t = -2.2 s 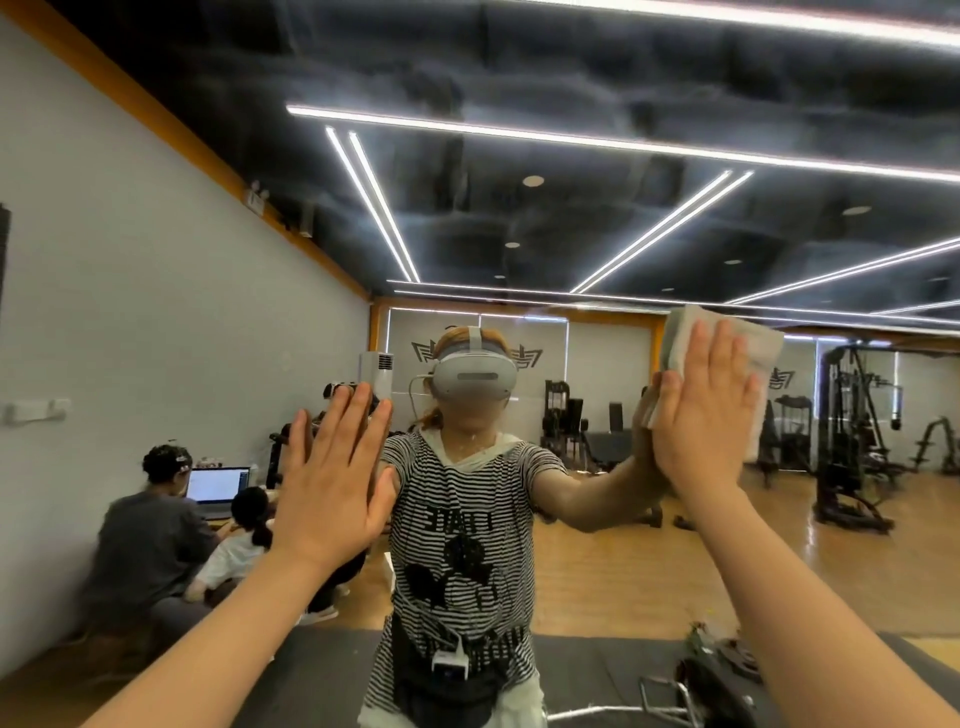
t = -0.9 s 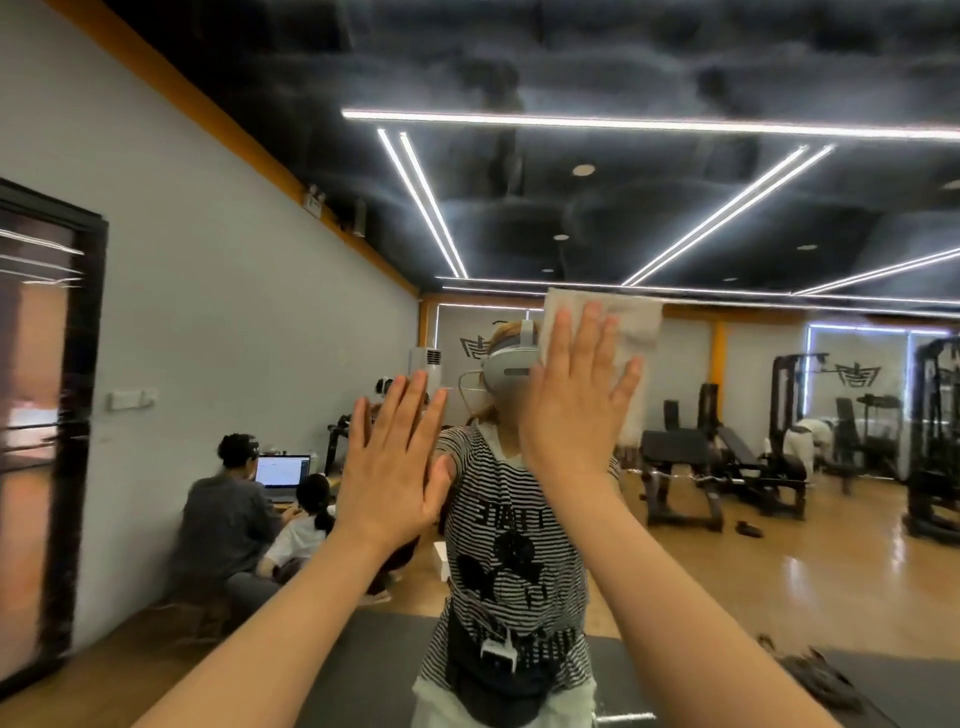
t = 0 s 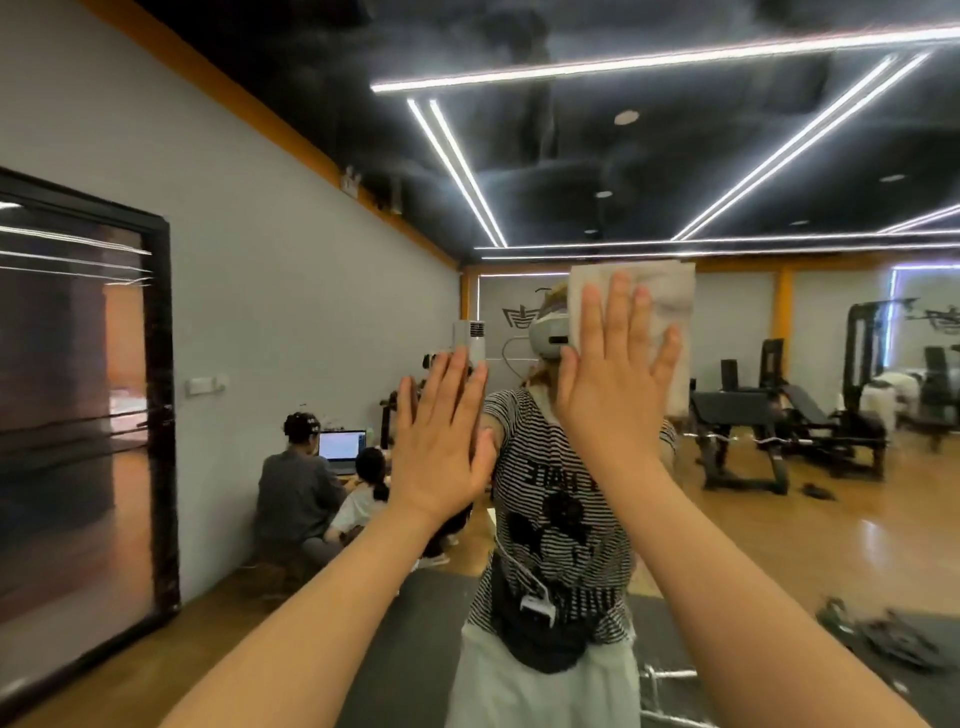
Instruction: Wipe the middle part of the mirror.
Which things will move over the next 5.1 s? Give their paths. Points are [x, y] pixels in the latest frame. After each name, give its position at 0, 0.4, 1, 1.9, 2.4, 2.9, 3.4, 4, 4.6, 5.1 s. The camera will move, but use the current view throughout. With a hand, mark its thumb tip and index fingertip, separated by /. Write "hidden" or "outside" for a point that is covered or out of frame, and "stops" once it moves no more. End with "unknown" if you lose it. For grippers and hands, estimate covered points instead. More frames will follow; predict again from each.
folded white cloth: [630, 339] [629, 343] [602, 338] [493, 336] [593, 341] [427, 333] [533, 331] [384, 337] [374, 339] [369, 339]
left hand: [486, 424]/[478, 356] [367, 406]/[369, 344] [300, 399]/[279, 345] [302, 399]/[277, 345] [299, 399]/[277, 345] [301, 401]/[277, 345] [301, 402]/[276, 343] [300, 405]/[275, 344] [187, 435]/[176, 373] [165, 424]/[152, 369]
right hand: [571, 342]/[603, 281] [570, 343]/[601, 279] [540, 315]/[596, 263] [439, 313]/[481, 258] [537, 324]/[575, 267] [373, 320]/[414, 269] [482, 322]/[515, 266] [335, 329]/[364, 276] [331, 329]/[359, 275] [326, 328]/[365, 274]

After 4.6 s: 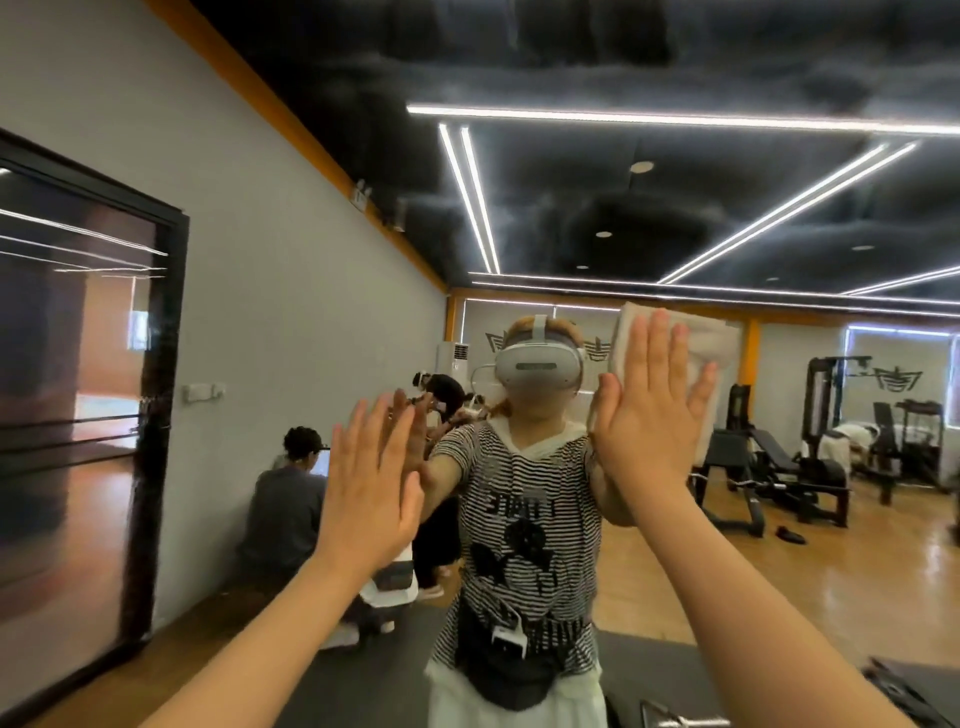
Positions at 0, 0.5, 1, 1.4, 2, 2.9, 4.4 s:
folded white cloth: [670, 383] [667, 383] [570, 368] [668, 384] [578, 373] [586, 379] [473, 376]
left hand: [414, 469]/[403, 399] [376, 453]/[363, 391] [376, 457]/[364, 393] [376, 459]/[363, 391] [373, 456]/[360, 390] [376, 461]/[364, 395] [375, 462]/[365, 397]
right hand: [611, 367]/[650, 314] [612, 366]/[651, 313] [520, 355]/[548, 300] [618, 360]/[664, 314] [532, 372]/[550, 317] [541, 377]/[565, 321] [424, 378]/[451, 321]

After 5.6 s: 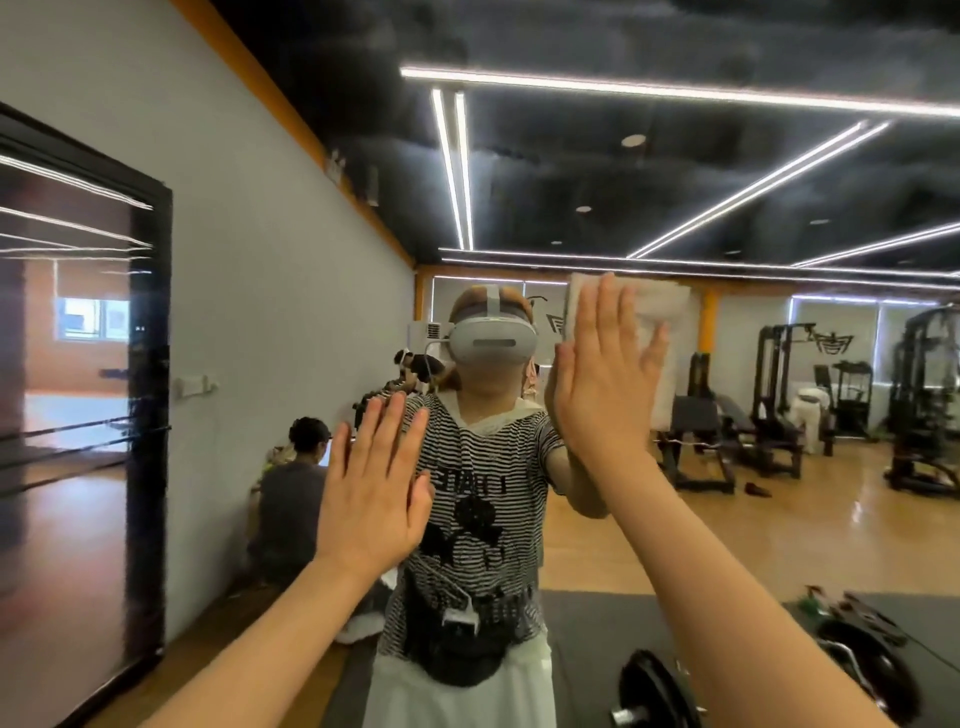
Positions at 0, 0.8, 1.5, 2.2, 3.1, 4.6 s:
folded white cloth: [622, 351] [559, 365] [704, 350] [716, 344] [640, 351] [520, 354]
right hand: [567, 336]/[596, 281] [504, 360]/[529, 298] [649, 323]/[701, 274] [662, 332]/[689, 277] [592, 342]/[620, 284] [468, 352]/[487, 285]

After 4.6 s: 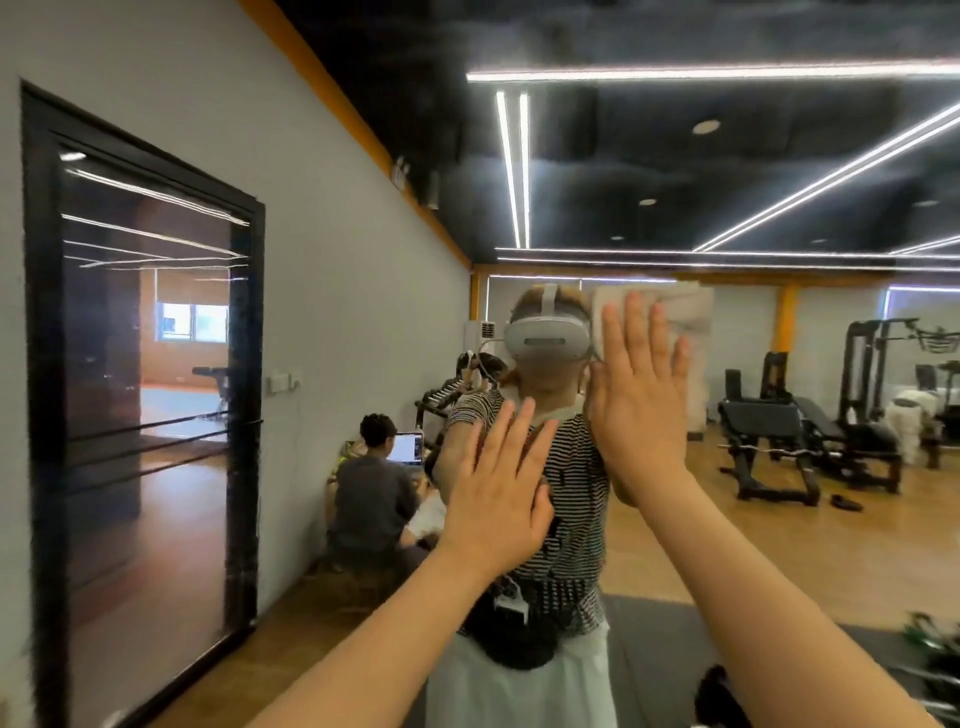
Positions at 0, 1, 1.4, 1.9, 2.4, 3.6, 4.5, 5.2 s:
folded white cloth: [651, 360] [556, 346] [609, 350] [525, 345] [599, 344] [464, 339] [371, 335] [274, 325]
left hand: [541, 486]/[544, 414] [405, 459]/[411, 394] [407, 462]/[411, 396] [404, 460]/[409, 396] [405, 465]/[411, 400] [194, 424]/[172, 361] stops
right hand: [596, 357]/[618, 294] [514, 341]/[530, 287] [558, 327]/[606, 281] [482, 349]/[487, 292] [543, 327]/[588, 278] [423, 330]/[452, 277] [335, 343]/[343, 289] [219, 324]/[249, 272]

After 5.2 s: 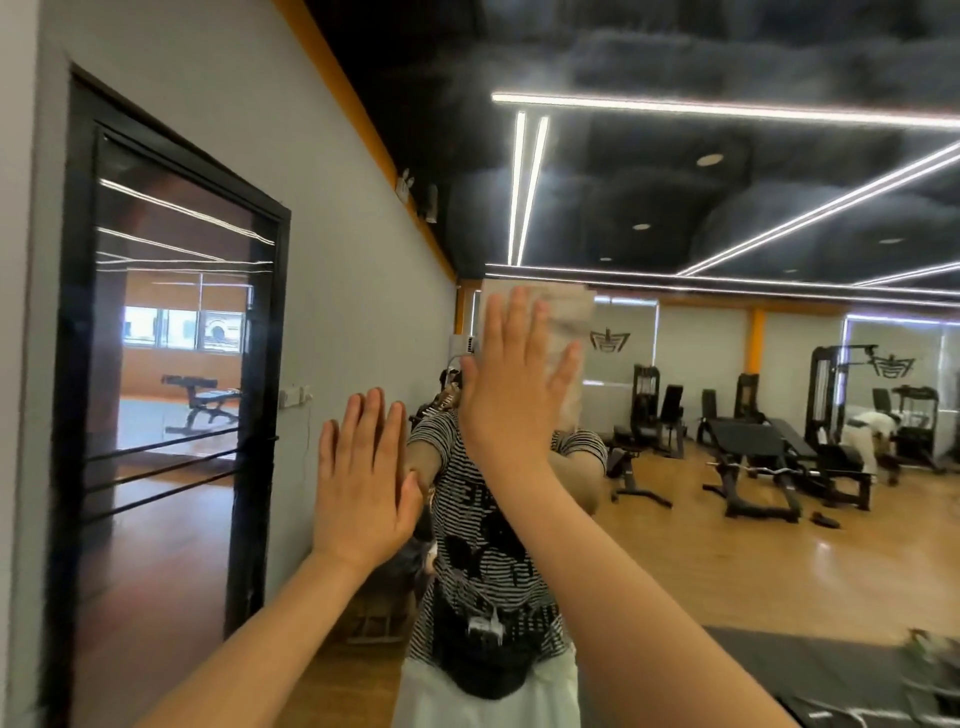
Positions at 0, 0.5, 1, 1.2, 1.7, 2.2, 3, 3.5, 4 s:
folded white cloth: [533, 354] [691, 368] [551, 364] [653, 369] [620, 359] [523, 366] [523, 372] [523, 382] [491, 376]
left hand: [408, 462]/[387, 391] [410, 463]/[390, 392] [410, 463]/[390, 393] [410, 465]/[390, 394] [412, 465]/[390, 394] [411, 466]/[391, 396] [407, 464]/[390, 395] [398, 473]/[391, 401] [237, 440]/[238, 374]
right hand: [468, 351]/[504, 293] [636, 356]/[674, 304] [506, 369]/[524, 311] [605, 372]/[623, 314] [564, 343]/[607, 290] [480, 364]/[492, 313] [471, 380]/[495, 314] [472, 380]/[498, 318] [449, 369]/[491, 316]

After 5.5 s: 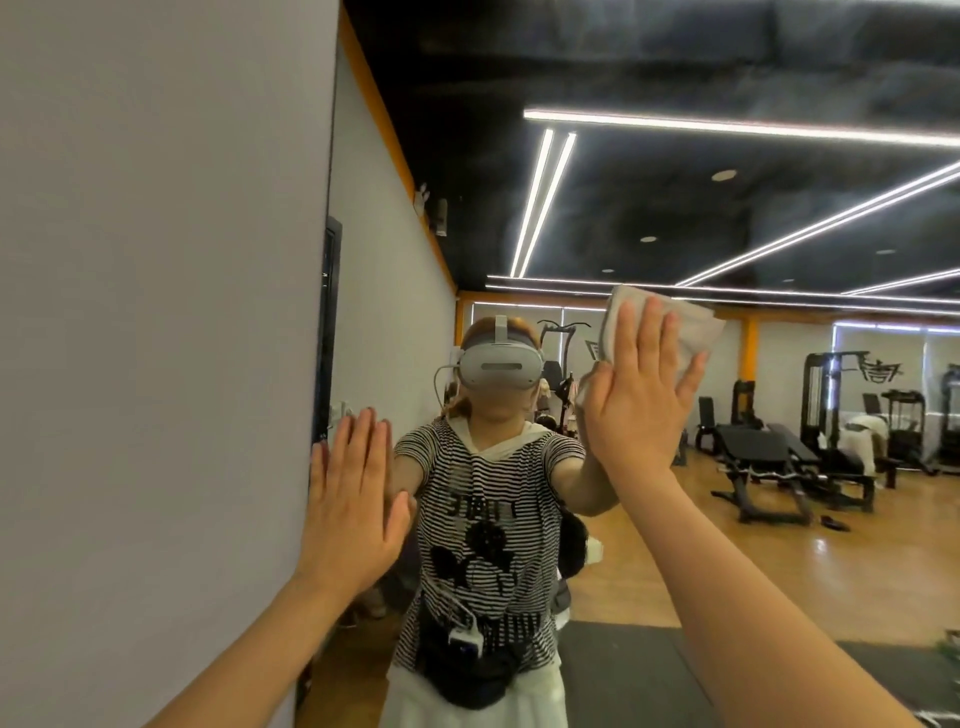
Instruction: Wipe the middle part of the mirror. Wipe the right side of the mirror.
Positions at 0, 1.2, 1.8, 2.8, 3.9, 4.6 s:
folded white cloth: [653, 363] [625, 377] [475, 375] [353, 369] [374, 396] [345, 484]
left hand: [405, 485]/[380, 410] [401, 492]/[381, 421] [392, 493]/[383, 420] [280, 480]/[266, 414] stops
right hand: [607, 355]/[637, 299] [581, 363]/[627, 316] [427, 383]/[447, 320] [303, 377]/[319, 315] [329, 412]/[338, 352] [297, 506]/[318, 436]

